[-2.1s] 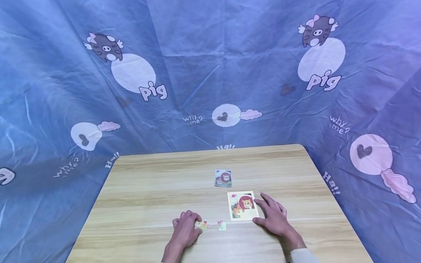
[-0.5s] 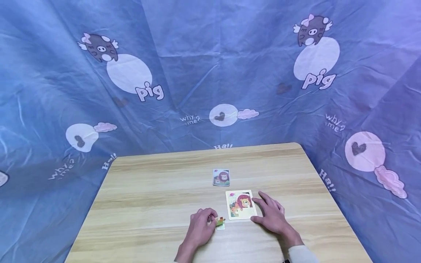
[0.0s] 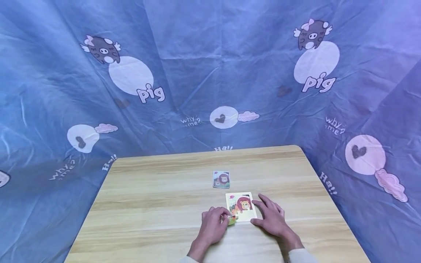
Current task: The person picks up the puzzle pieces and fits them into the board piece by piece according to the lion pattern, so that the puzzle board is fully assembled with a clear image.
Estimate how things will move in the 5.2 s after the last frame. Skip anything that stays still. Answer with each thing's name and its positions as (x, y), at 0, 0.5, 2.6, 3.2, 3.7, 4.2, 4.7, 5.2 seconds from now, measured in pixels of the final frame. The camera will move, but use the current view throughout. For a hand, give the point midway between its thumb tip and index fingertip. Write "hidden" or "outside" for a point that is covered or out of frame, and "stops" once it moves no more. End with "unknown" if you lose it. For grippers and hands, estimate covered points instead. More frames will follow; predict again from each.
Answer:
orange and green puzzle piece: (232, 221) (241, 217) (241, 219) (244, 218) (242, 217) stops
left hand: (234, 220) (242, 217) (247, 222) (244, 221) (243, 220) (238, 227) (232, 229) (224, 230)

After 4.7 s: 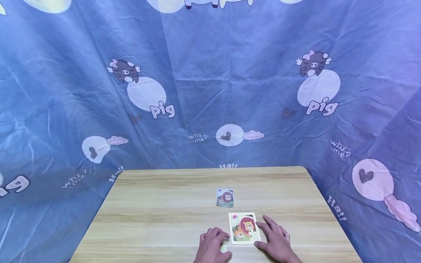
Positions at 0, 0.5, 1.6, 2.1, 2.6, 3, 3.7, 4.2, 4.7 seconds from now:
green puzzle piece with red corner: (223, 248) (223, 248) (221, 247) (221, 246) (221, 246) (223, 246) (231, 244) (241, 239) (245, 235)
left hand: (235, 250) (226, 250) (223, 252) (223, 252) (223, 247) (225, 247) (235, 245) (245, 241) (248, 237)

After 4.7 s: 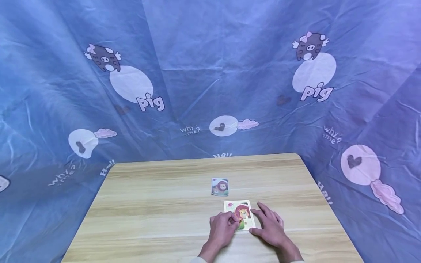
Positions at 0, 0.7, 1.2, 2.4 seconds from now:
green puzzle piece with red corner: (241, 224) (247, 224) (249, 223) hidden
left hand: (244, 226) (251, 225) (253, 226) unknown

